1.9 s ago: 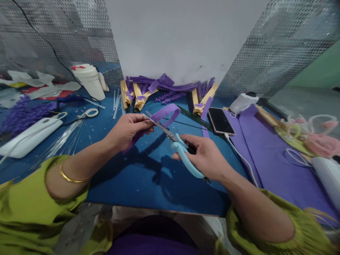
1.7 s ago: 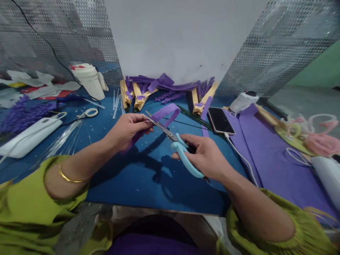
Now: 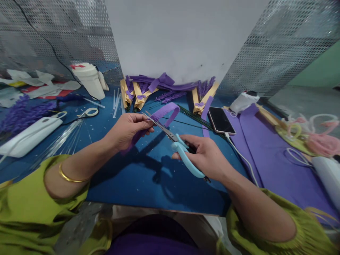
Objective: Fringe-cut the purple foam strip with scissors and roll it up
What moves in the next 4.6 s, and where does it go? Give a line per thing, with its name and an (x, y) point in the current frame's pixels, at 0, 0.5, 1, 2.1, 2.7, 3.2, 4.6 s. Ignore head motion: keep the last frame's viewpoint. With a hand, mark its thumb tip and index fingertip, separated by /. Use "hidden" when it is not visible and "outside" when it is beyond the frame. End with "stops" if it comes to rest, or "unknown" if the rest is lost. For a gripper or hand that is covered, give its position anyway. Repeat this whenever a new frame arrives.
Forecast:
right hand: (173, 154)/(176, 151) (173, 155)/(177, 153) (173, 156)/(177, 154) (173, 155)/(178, 154) (173, 155)/(178, 154) (173, 156)/(180, 156) (173, 155)/(176, 150)

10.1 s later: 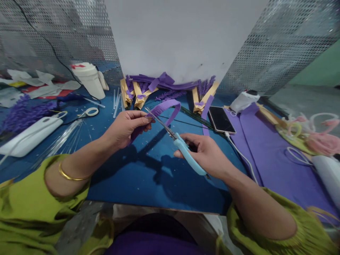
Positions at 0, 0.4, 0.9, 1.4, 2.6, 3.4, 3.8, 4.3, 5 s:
right hand: (174, 154)/(176, 149) (173, 155)/(176, 151) (173, 155)/(178, 154) (173, 156)/(177, 153) (172, 154)/(175, 149) (173, 155)/(179, 154) (174, 155)/(180, 155) (173, 154)/(175, 148) (173, 155)/(175, 152)

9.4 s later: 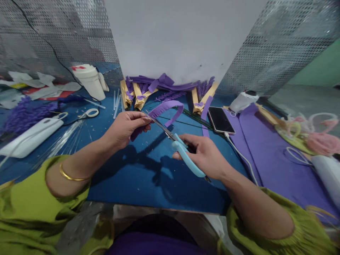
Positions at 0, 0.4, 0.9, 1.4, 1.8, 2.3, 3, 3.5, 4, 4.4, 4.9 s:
right hand: (173, 154)/(174, 148) (172, 155)/(176, 153) (173, 155)/(176, 153) (174, 156)/(176, 153) (175, 153)/(177, 151) (173, 153)/(175, 149) (173, 154)/(177, 153) (173, 154)/(180, 155) (173, 155)/(174, 149) (172, 154)/(176, 150) (173, 154)/(175, 153)

